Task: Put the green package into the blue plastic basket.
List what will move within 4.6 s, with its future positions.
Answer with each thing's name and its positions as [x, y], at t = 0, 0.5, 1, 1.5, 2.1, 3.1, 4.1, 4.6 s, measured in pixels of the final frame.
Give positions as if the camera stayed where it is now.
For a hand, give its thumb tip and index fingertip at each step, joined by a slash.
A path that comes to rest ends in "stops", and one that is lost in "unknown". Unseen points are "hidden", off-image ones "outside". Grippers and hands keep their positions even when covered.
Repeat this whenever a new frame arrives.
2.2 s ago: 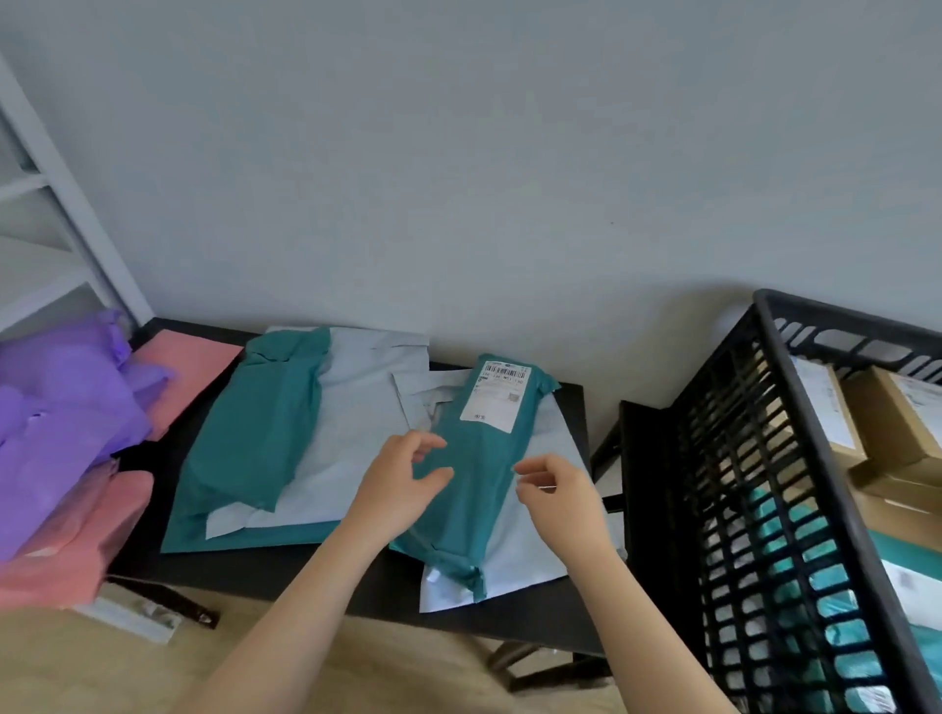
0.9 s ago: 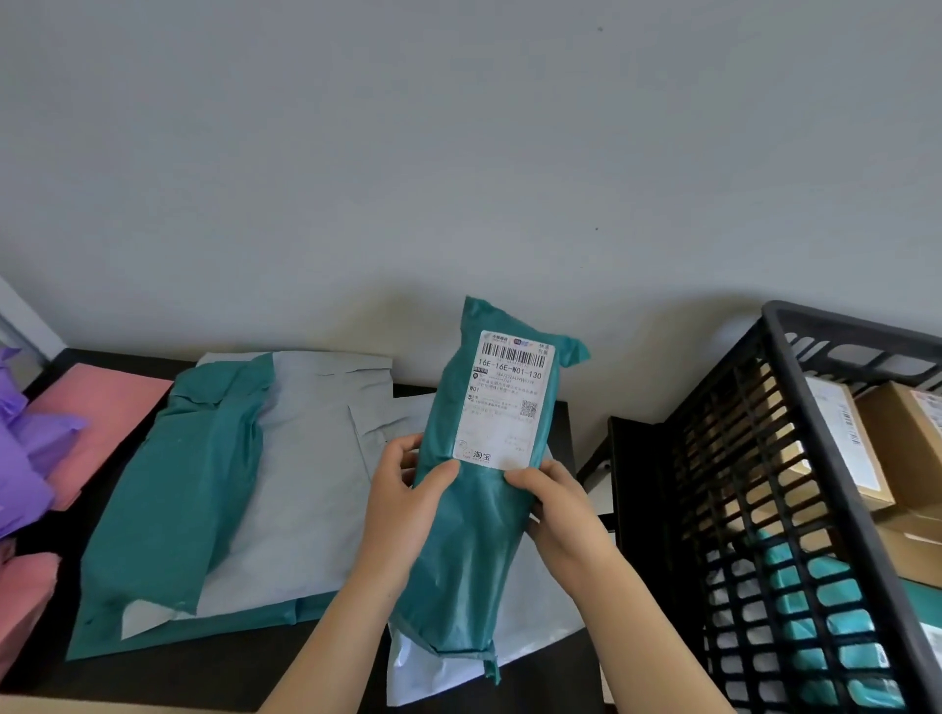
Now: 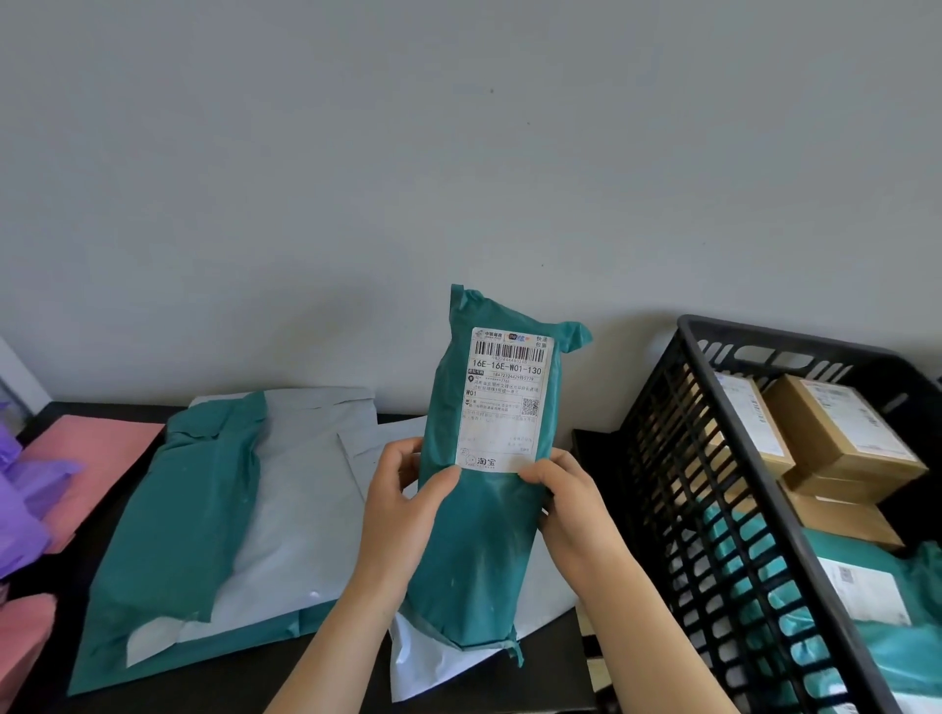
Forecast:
green mailer package with white label: [490, 474] [493, 464] [495, 464] [501, 489] [501, 460] outside outside outside
left hand: [457, 463]/[439, 443] [460, 448]/[440, 427] [498, 326]/[466, 315] [512, 350]/[514, 347] [532, 411]/[486, 343] outside outside outside
right hand: [520, 473]/[522, 463] [516, 450]/[517, 422] [501, 470]/[513, 423] [575, 372]/[543, 370] [588, 332]/[562, 353] outside outside outside

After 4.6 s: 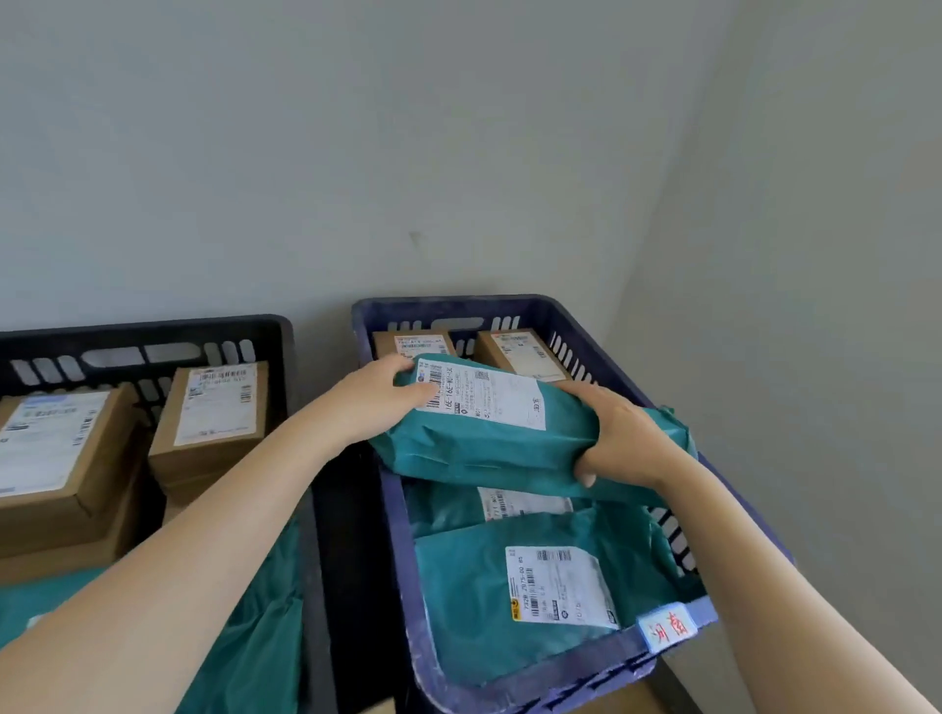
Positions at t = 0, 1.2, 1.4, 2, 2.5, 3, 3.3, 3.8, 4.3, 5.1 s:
green mailer package with white label: [523, 430] [531, 460] [530, 471] [538, 476] [528, 478] [522, 482] [513, 480] [518, 474] [519, 476] [546, 483]
left hand: [437, 378]/[422, 356] [445, 444]/[435, 400] [465, 471]/[462, 421] [491, 520]/[477, 442] [455, 529]/[462, 440] [494, 491]/[461, 478] [493, 527]/[455, 481] [493, 515]/[461, 475] [488, 516]/[461, 479] [489, 423]/[484, 423]
right hand: [580, 477]/[549, 388] [552, 482]/[506, 414] [547, 487]/[503, 423] [589, 484]/[551, 413] [574, 484]/[548, 437] [542, 490]/[552, 470] [537, 492]/[545, 471] [573, 590]/[548, 571] [550, 550]/[506, 534] [520, 419]/[505, 422]

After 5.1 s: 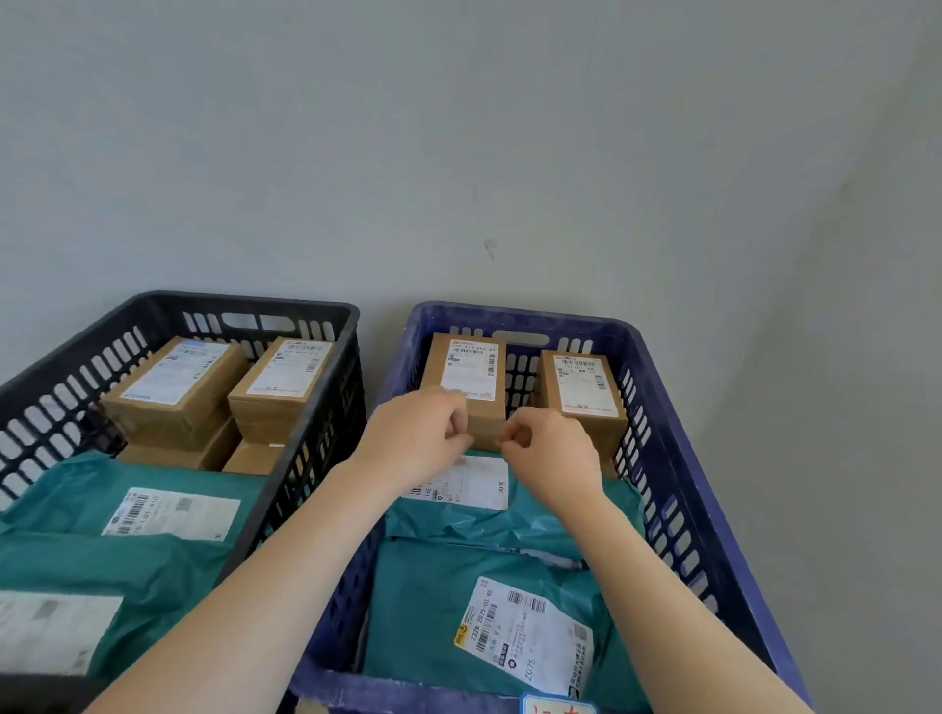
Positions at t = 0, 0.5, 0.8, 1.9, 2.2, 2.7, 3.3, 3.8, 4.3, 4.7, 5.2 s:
left hand: [471, 432]/[462, 429] [307, 446]/[302, 427] [90, 481]/[84, 451] outside outside outside outside outside outside outside outside
right hand: [511, 437]/[496, 437] [368, 436]/[345, 438] [174, 463]/[136, 470] outside outside outside outside outside outside outside outside

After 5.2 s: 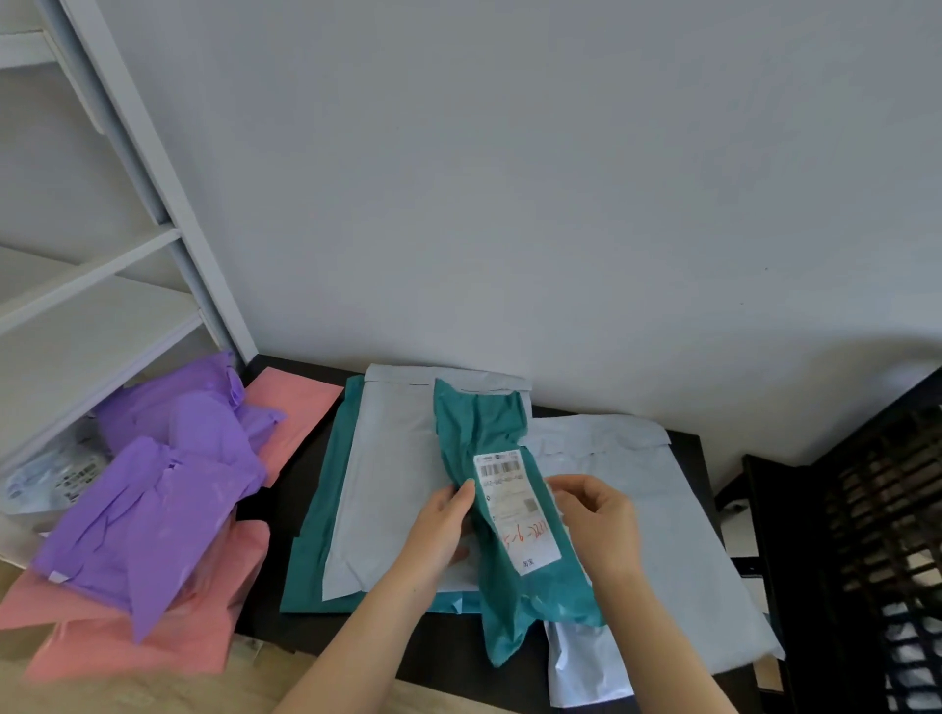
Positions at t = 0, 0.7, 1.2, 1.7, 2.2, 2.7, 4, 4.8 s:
green mailer package with red-marked label: [511, 515] [505, 498] [527, 466] [531, 465] [536, 469] [593, 455] [575, 468] [523, 416]
left hand: [473, 477]/[475, 481] [475, 481]/[467, 477] [486, 448]/[499, 451] [489, 443]/[506, 448] [491, 444]/[511, 449] [501, 466]/[505, 500] [549, 516]/[545, 468] [536, 453]/[520, 436]
right hand: [560, 490]/[547, 483] [535, 517]/[550, 507] [545, 478]/[562, 465] [549, 476]/[565, 462] [555, 469]/[569, 457] [615, 425]/[610, 438] [669, 402]/[659, 413] [526, 506]/[601, 435]

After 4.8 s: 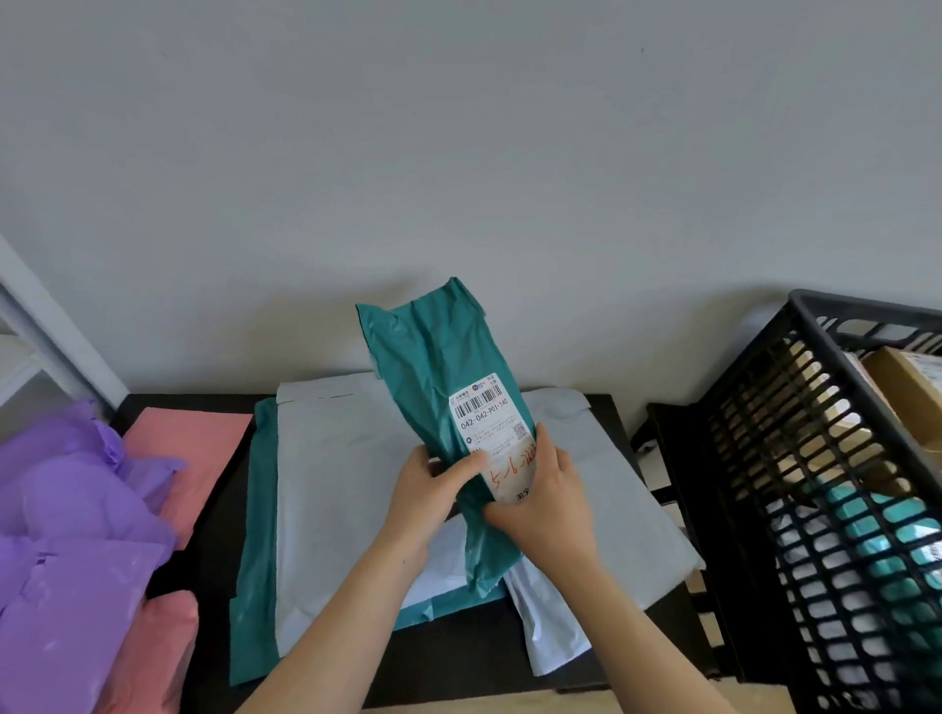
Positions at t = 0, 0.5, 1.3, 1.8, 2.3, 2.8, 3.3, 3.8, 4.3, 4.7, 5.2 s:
green mailer package with red-marked label: [464, 412] [522, 444] outside outside outside outside outside outside outside outside outside
left hand: [485, 448]/[465, 434] [469, 462]/[494, 407] outside outside outside outside outside outside outside outside outside
right hand: [483, 501]/[539, 416] [563, 517]/[599, 427] outside outside outside outside outside outside outside outside outside

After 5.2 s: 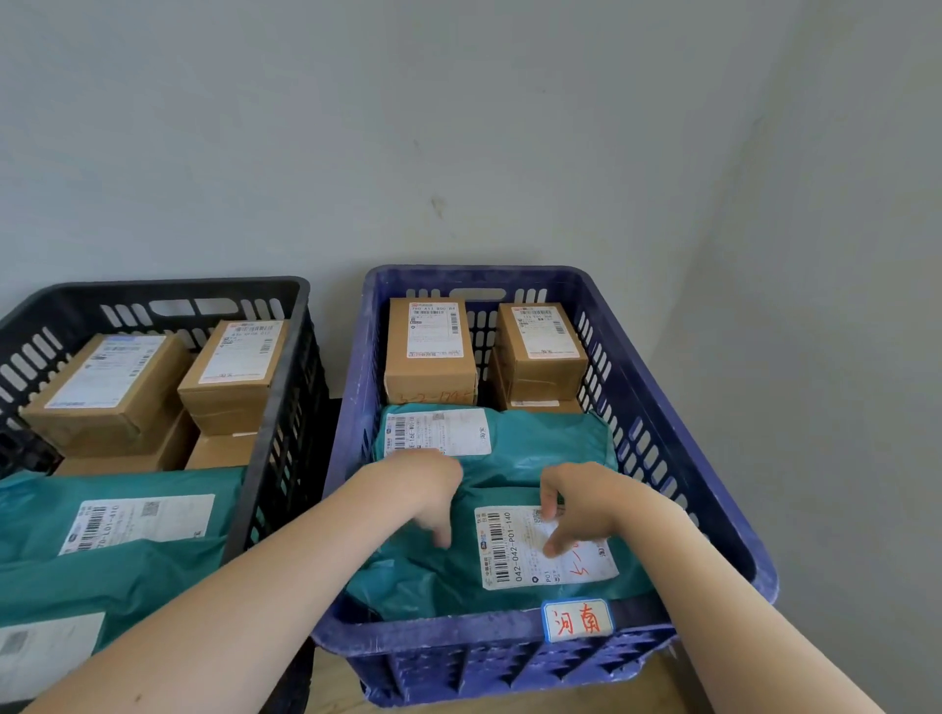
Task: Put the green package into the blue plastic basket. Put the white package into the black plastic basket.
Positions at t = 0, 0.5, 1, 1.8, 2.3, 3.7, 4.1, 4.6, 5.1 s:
green mailer package with red-marked label: [497, 554] [495, 562] [495, 569] [494, 545] [480, 516] [480, 516] hidden hidden hidden
left hand: [451, 540]/[441, 501] [492, 551]/[465, 427] [490, 556]/[463, 435] [487, 524]/[461, 463] [447, 436]/[444, 401] outside outside outside outside
right hand: [544, 551]/[543, 508] [541, 550]/[514, 438] [541, 555]/[509, 446] [534, 531]/[509, 450] [495, 462]/[470, 416] outside outside outside outside

